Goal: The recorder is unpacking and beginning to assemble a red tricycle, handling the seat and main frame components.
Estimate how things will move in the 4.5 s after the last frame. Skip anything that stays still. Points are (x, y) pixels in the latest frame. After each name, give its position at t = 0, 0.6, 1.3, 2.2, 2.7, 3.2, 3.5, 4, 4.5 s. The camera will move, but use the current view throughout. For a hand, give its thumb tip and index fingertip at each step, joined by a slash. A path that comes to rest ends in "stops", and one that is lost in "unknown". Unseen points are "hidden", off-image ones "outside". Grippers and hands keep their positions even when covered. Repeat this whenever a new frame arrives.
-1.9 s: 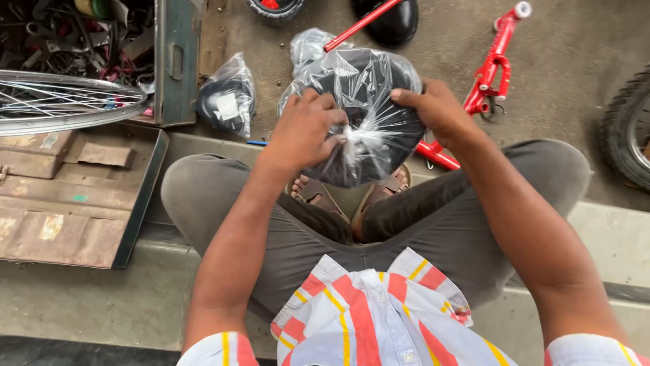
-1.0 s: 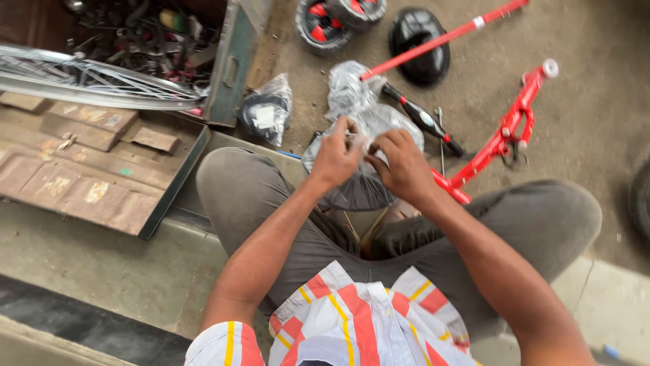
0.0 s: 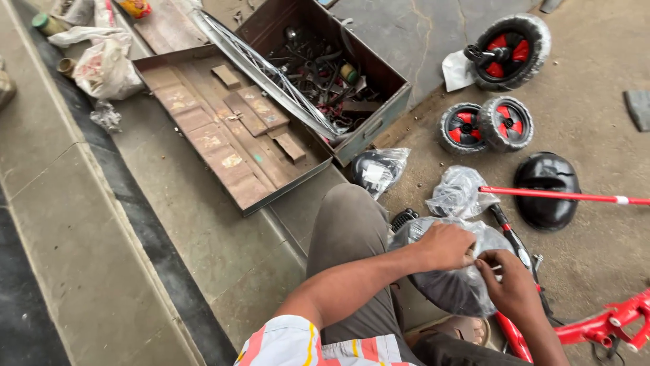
black tricycle seat in clear plastic bag: (453, 266) (434, 269) (448, 257) (450, 262) (453, 270) (428, 251) (451, 203) (471, 221) (446, 239)
left hand: (470, 257)/(463, 249) (457, 256)/(454, 250) (461, 258)/(461, 251) (470, 255)/(462, 248) (492, 241)/(472, 241) (461, 192)/(453, 200) (438, 162)/(427, 183) (472, 191)/(442, 199) (486, 200)/(457, 208)
right hand: (478, 262)/(483, 256) (463, 270)/(471, 264) (470, 261)/(480, 259) (475, 269)/(477, 262) (491, 283)/(487, 274) (455, 263)/(464, 268) (552, 238)/(540, 258) (456, 258)/(460, 256) (437, 259)/(442, 242)

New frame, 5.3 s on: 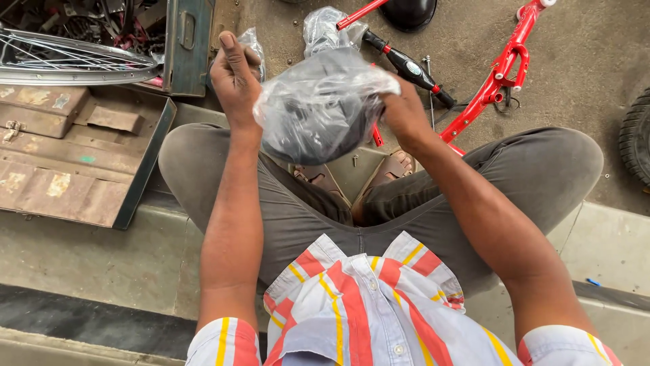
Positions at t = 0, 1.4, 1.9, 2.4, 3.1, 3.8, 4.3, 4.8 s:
black tricycle seat in clear plastic bag: (320, 109) (332, 121) (333, 116) (336, 110) (353, 119) (320, 101) (350, 119) (352, 132)
left hand: (226, 42)/(251, 73) (284, 153)/(261, 130) (282, 128)/(263, 138) (278, 100)/(276, 90) (312, 131)/(283, 127) (339, 117)/(336, 121) (340, 111)/(359, 140) (345, 144)/(337, 137)
right hand: (375, 89)/(363, 84) (407, 131)/(392, 117) (404, 106)/(395, 96) (411, 91)/(404, 76) (437, 69)/(433, 64) (337, 151)/(331, 140) (366, 133)/(363, 125) (362, 156)/(358, 123)

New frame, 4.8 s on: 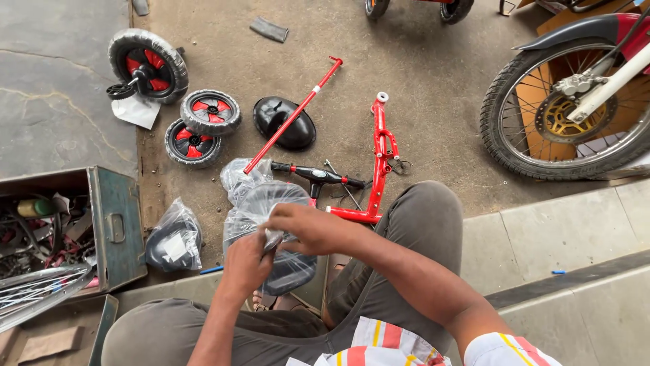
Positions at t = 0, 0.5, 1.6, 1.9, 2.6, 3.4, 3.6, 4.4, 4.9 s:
black tricycle seat in clear plastic bag: (270, 236) (251, 224) (265, 234) (263, 244) (257, 232) (235, 229) (240, 245) (233, 229) (273, 233)
left hand: (275, 246)/(265, 244) (260, 235)/(255, 235) (264, 244)/(268, 255) (239, 229)/(260, 233) (241, 220)/(239, 227) (240, 227)/(241, 245) (247, 239)/(249, 239) (259, 236)/(250, 237) (249, 234)/(244, 226)
right hand: (282, 252)/(264, 230) (276, 238)/(264, 232) (274, 224)/(259, 213) (258, 261)/(268, 230) (278, 221)/(282, 223) (256, 252)/(260, 243) (263, 252)/(253, 247) (257, 226)/(257, 221) (257, 226)/(253, 214)

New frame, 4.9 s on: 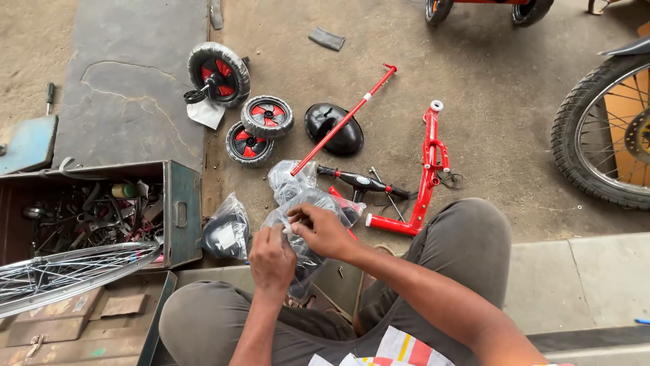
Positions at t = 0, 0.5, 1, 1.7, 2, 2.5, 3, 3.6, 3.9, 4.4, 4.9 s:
black tricycle seat in clear plastic bag: (307, 236) (277, 232) (307, 220) (298, 236) (303, 236) (292, 224) (270, 229) (263, 247) (248, 282) (204, 361) outside
left hand: (285, 233)/(281, 225) (278, 233)/(281, 232) (296, 240)/(297, 235) (293, 250)/(288, 247) (294, 246)/(290, 243) (288, 227)/(281, 230) (220, 280)/(203, 267) (204, 306)/(172, 292) outside (141, 324)/(123, 316) (168, 358)/outside
right hand: (293, 227)/(291, 215) (286, 249)/(283, 228) (299, 238)/(304, 231) (324, 233)/(317, 227) (314, 216)/(320, 186) (297, 235)/(312, 212) (316, 185)/(331, 157) (338, 177)/(329, 195) (325, 195)/(339, 205) (143, 298)/(179, 295) (154, 351)/(204, 358)

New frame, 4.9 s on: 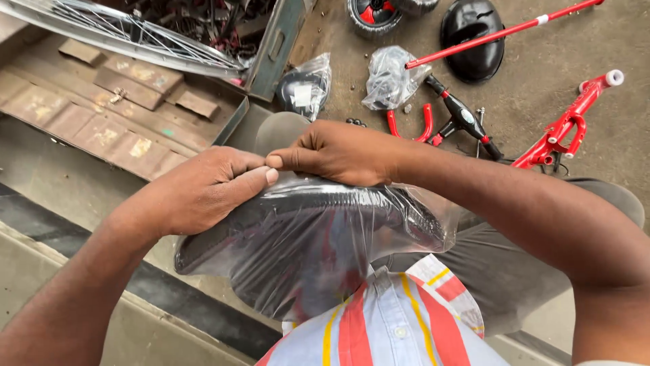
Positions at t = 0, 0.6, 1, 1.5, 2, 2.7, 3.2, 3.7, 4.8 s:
black tricycle seat in clear plastic bag: (310, 239) (286, 236) (293, 224) (292, 192) (331, 179) (324, 183) (309, 192) (319, 182) (321, 211)
left hand: (270, 173)/(256, 192) (227, 145)/(226, 174) (253, 282)/(232, 259) (208, 257)/(231, 229) (247, 230)/(232, 212) (216, 223)/(234, 200) (218, 206)/(224, 215) (212, 187)/(224, 185) (282, 88)/(267, 83)
right hand: (268, 158)/(300, 193) (372, 205)/(356, 186) (396, 154)/(395, 157) (391, 187)/(371, 155) (437, 129)/(390, 126) (414, 129)/(420, 157) (368, 174)/(396, 172) (397, 134)/(418, 157) (388, 163)/(397, 183)

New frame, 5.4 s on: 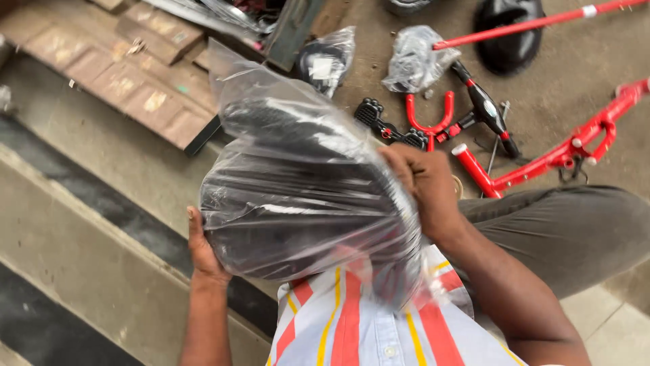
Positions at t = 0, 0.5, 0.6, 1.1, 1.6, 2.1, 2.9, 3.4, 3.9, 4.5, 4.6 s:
black tricycle seat in clear plastic bag: (310, 193) (350, 192) (350, 193) (346, 183) (367, 180) (367, 177) (363, 180) (359, 182) (349, 180) (337, 183) (340, 186)
left hand: (190, 204)/(228, 186) (252, 189)/(262, 199) (254, 181)/(253, 198) (257, 180)/(254, 176) (254, 210)/(265, 196) (271, 202)/(270, 187) (261, 201)/(266, 181) (261, 195)/(265, 184) (249, 197)/(255, 193) (214, 184)/(234, 170) (220, 193)/(236, 175)
right hand: (388, 154)/(380, 161) (456, 135)/(441, 167) (470, 141)/(443, 165) (390, 197)/(424, 134) (430, 173)/(455, 134) (441, 188)/(477, 138) (437, 179)/(471, 126) (412, 178)/(449, 119) (399, 181)/(438, 120) (411, 175)/(442, 117) (415, 169)/(445, 115)

